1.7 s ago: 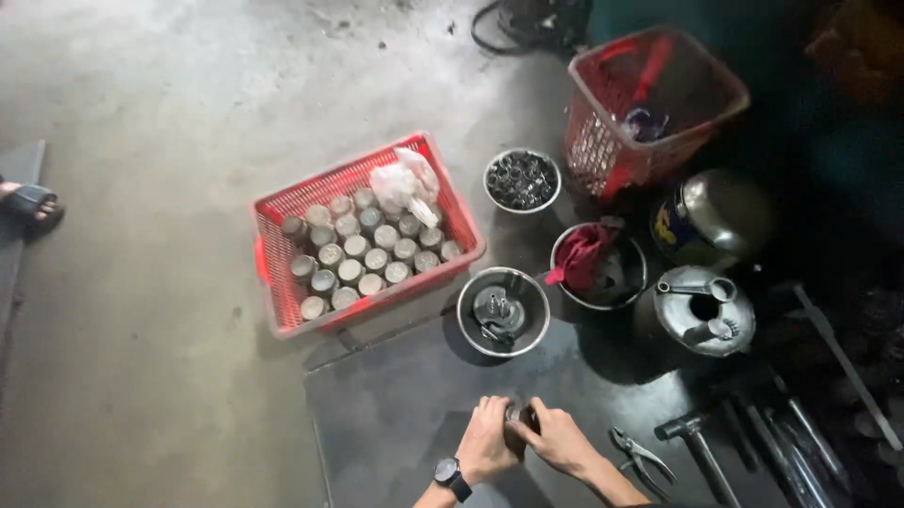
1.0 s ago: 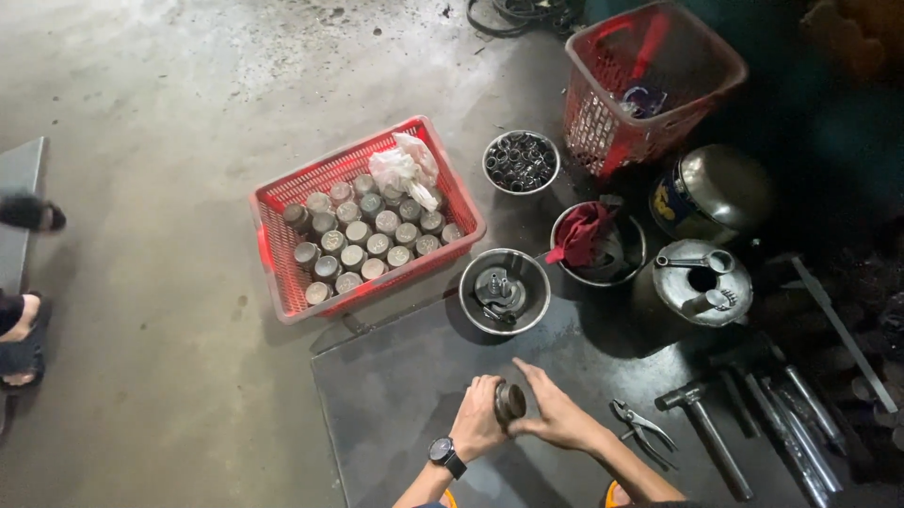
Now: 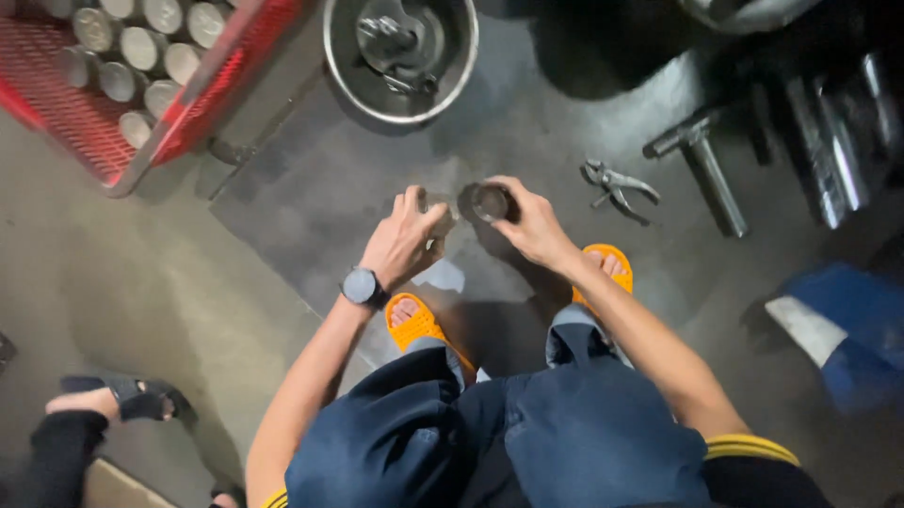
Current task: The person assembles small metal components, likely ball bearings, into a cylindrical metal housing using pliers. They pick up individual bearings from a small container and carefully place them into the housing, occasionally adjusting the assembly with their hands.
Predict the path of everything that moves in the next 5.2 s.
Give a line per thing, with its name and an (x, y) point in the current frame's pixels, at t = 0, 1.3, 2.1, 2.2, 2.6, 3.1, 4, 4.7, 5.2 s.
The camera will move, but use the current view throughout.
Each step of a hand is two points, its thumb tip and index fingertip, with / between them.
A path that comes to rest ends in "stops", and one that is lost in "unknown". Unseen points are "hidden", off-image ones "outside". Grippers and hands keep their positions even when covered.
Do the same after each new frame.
small clear jar: (436, 222) (452, 237) (450, 252) (447, 246) (409, 201) (392, 181) stops
black jar lid: (490, 202) (469, 221) (471, 231) (473, 224) (488, 168) stops
cylindrical metal bearing cage: hidden hidden hidden hidden hidden hidden (459, 247) (443, 232) (456, 230)
left hand: (436, 241)/(439, 216) (472, 260)/(464, 226) (463, 275)/(455, 235) (457, 274)/(458, 235) (423, 219)/(410, 219) (383, 235)/(359, 214) (467, 240)/(470, 234) (444, 226)/(447, 221) (454, 231)/(454, 224)
right hand: (493, 224)/(487, 178) (474, 232)/(470, 196) (473, 240)/(467, 202) (475, 240)/(471, 201) (496, 192)/(490, 148) (715, 168)/(696, 180) (463, 259)/(462, 248) (478, 189)/(481, 184) (463, 225)/(458, 215)

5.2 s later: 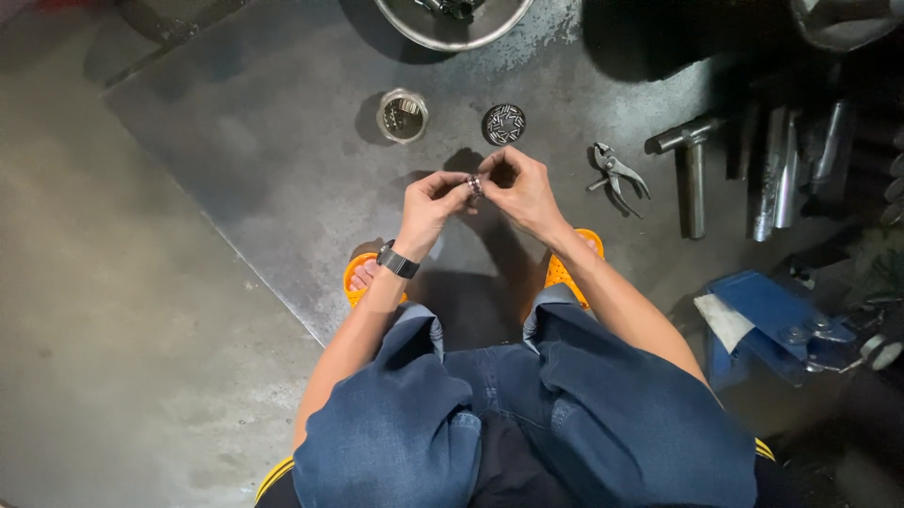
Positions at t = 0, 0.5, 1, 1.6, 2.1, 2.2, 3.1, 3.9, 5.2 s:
cylindrical metal bearing cage: (475, 185) (483, 205) (453, 191) (461, 187) (479, 199) (481, 196) (464, 183) (474, 190) (453, 170)
metal pliers: (614, 171) (614, 171) (614, 171) (614, 171) (614, 171) (614, 171) (513, 176) (509, 191) (526, 189)
left hand: (473, 187)/(472, 178) (479, 201)/(481, 195) (454, 187)/(454, 179) (465, 186)/(464, 179) (483, 197)/(483, 188) (483, 194)/(483, 186) (469, 181)/(471, 173) (477, 188)/(479, 179) (455, 170)/(454, 158)
right hand: (484, 181)/(481, 169) (488, 197)/(493, 183) (506, 137)/(509, 123) (482, 185)/(482, 174) (501, 190)/(510, 179) (530, 183)/(543, 168) (521, 188)/(520, 150) (518, 194)/(526, 183) (506, 133)/(511, 124)

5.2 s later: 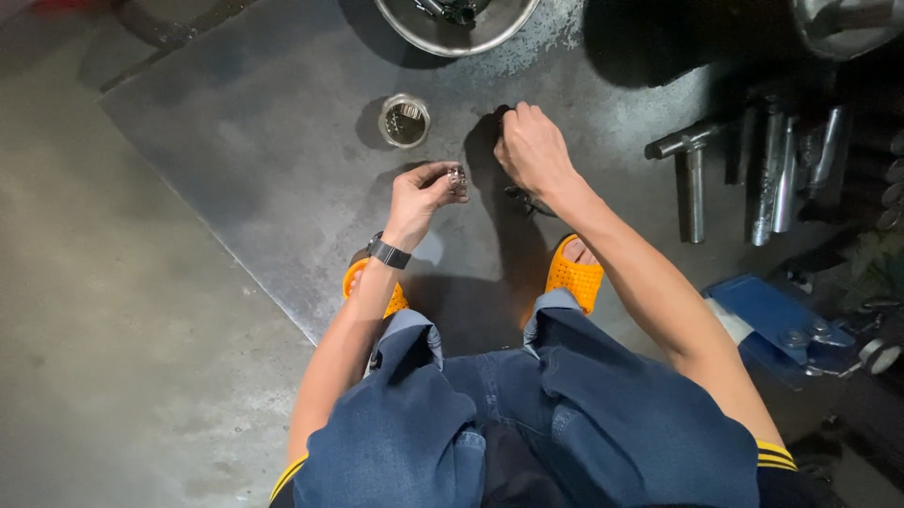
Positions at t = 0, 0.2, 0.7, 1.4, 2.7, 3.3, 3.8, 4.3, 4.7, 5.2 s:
cylindrical metal bearing cage: (456, 178) (457, 179) (475, 197) (459, 186) (459, 185) (470, 188) (479, 189) (463, 188) (458, 186) (478, 191)
metal pliers: (531, 200) (531, 200) (531, 200) (531, 200) (528, 208) (501, 204) (507, 205) (548, 210) stops
left hand: (458, 179)/(457, 166) (458, 179)/(459, 166) (476, 191)/(478, 180) (463, 182)/(464, 174) (462, 181)/(464, 173) (471, 186)/(475, 178) (478, 189)/(480, 180) (466, 184)/(466, 178) (460, 180)/(462, 172) (479, 189)/(481, 178)
right hand: (509, 141)/(513, 132) (501, 154)/(501, 147) (482, 186)/(487, 175) (505, 151)/(507, 147) (523, 210)/(540, 215) (524, 195)/(522, 161) (530, 194)/(534, 185) (522, 157)/(529, 148) (513, 147)/(521, 139) (482, 186)/(486, 171)

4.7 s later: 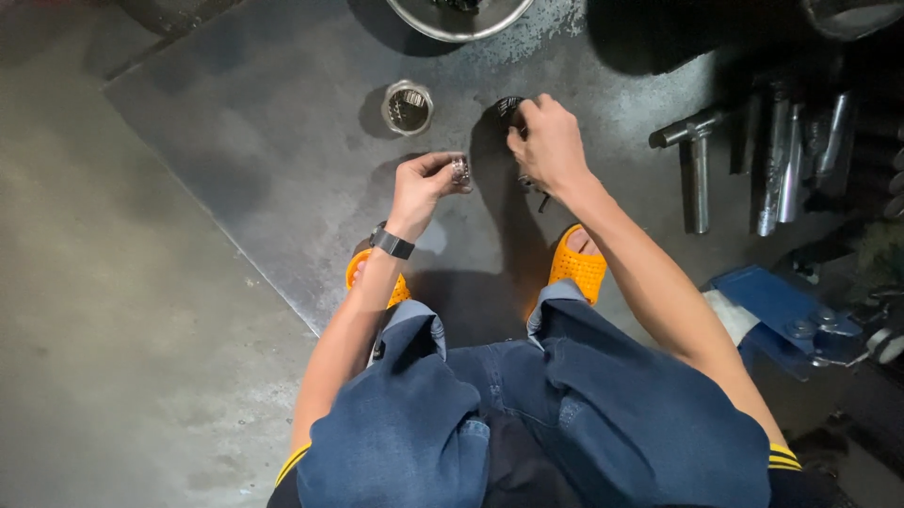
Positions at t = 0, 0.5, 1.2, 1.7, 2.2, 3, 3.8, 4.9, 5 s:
cylindrical metal bearing cage: (460, 172) (480, 178) (464, 180) (473, 181) (471, 178) (476, 180) (488, 192) (459, 168) (460, 169)
metal pliers: (538, 186) (538, 186) (538, 186) (538, 186) (554, 180) (539, 187) (529, 199) (541, 167) (541, 167)
left hand: (462, 166)/(464, 158) (481, 175)/(483, 164) (463, 175)/(468, 168) (477, 176)/(476, 166) (473, 174)/(476, 166) (479, 175)/(480, 168) (487, 186)/(489, 179) (462, 165)/(466, 158) (464, 165)/(468, 155)
right hand: (515, 133)/(524, 125) (484, 172)/(488, 158) (519, 121)/(525, 116) (484, 171)/(484, 159) (543, 194)/(554, 149) (540, 193)/(538, 171) (523, 198)/(533, 184) (513, 129)/(521, 122) (501, 141)/(505, 133)

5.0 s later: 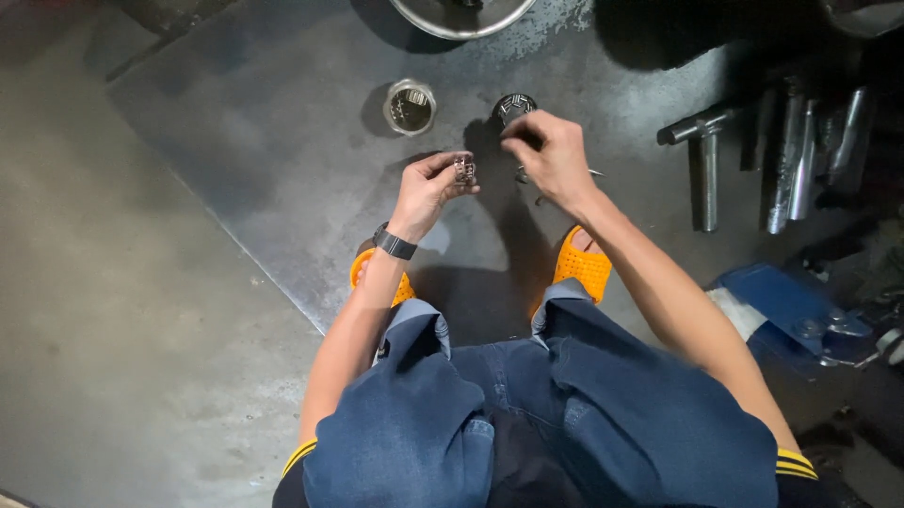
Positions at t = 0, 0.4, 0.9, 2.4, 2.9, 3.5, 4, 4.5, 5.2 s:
cylindrical metal bearing cage: (463, 171) (483, 179) (461, 177) (465, 170) (472, 177) (484, 187) (468, 182) (461, 176) (483, 196)
metal pliers: (538, 178) (538, 178) (538, 178) (560, 178) (517, 186) (522, 195) (548, 182) (553, 192) (553, 192)
left hand: (467, 167)/(471, 157) (484, 176)/(485, 165) (461, 171)/(464, 165) (466, 166)/(469, 158) (474, 172)/(476, 163) (486, 181)/(488, 173) (470, 178)/(473, 172) (461, 175)/(466, 166) (484, 193)/(489, 184)
right hand: (505, 143)/(509, 136) (488, 173)/(487, 160) (521, 115)/(527, 118) (545, 182)/(559, 198) (525, 180)/(520, 143) (528, 191)/(532, 184) (544, 162)/(549, 150) (520, 139)/(527, 129) (490, 184)/(494, 173)

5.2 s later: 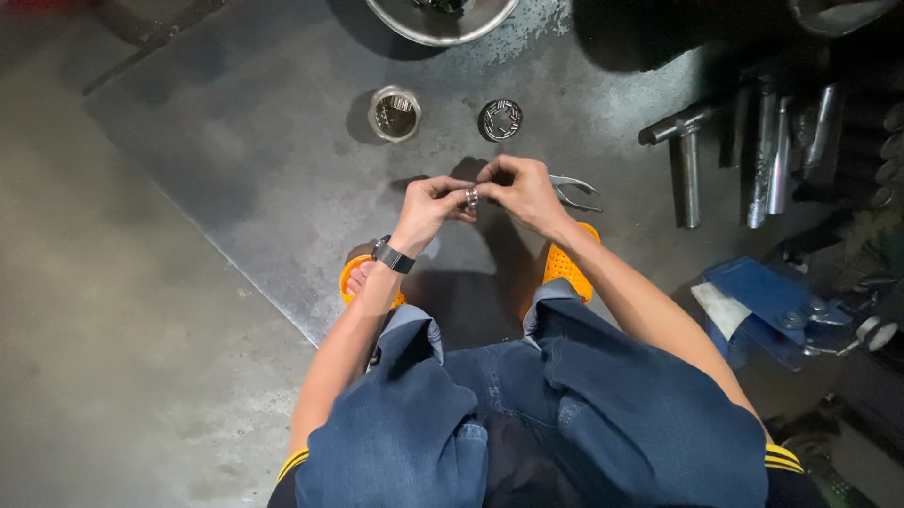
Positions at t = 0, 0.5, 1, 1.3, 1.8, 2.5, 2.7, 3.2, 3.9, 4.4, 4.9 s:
cylindrical metal bearing cage: (470, 199) (449, 186) (452, 185) (464, 191) (461, 181) (453, 181) (459, 187) (469, 193) (449, 183) (441, 182) (450, 183)
metal pliers: (557, 188) (557, 188) (557, 188) (557, 188) (551, 180) (531, 185) (515, 192) (509, 196) (539, 187) (536, 195) (536, 195)
left hand: (472, 196)/(476, 187) (449, 182)/(453, 176) (457, 181)/(457, 172) (467, 186)/(467, 176) (460, 179)/(463, 173) (453, 179)/(457, 171) (458, 183)/(463, 176) (471, 190)/(472, 183) (453, 182)/(454, 174) (444, 181)/(447, 170) (452, 174)/(455, 167)
right hand: (477, 187)/(481, 176) (516, 121)/(521, 126) (489, 166)/(486, 157) (470, 183)/(471, 168) (557, 204)/(558, 163) (516, 193)/(529, 199) (512, 200)/(511, 171) (508, 203)/(509, 167) (549, 211)/(548, 187) (504, 132)/(513, 125) (476, 171)/(474, 160)

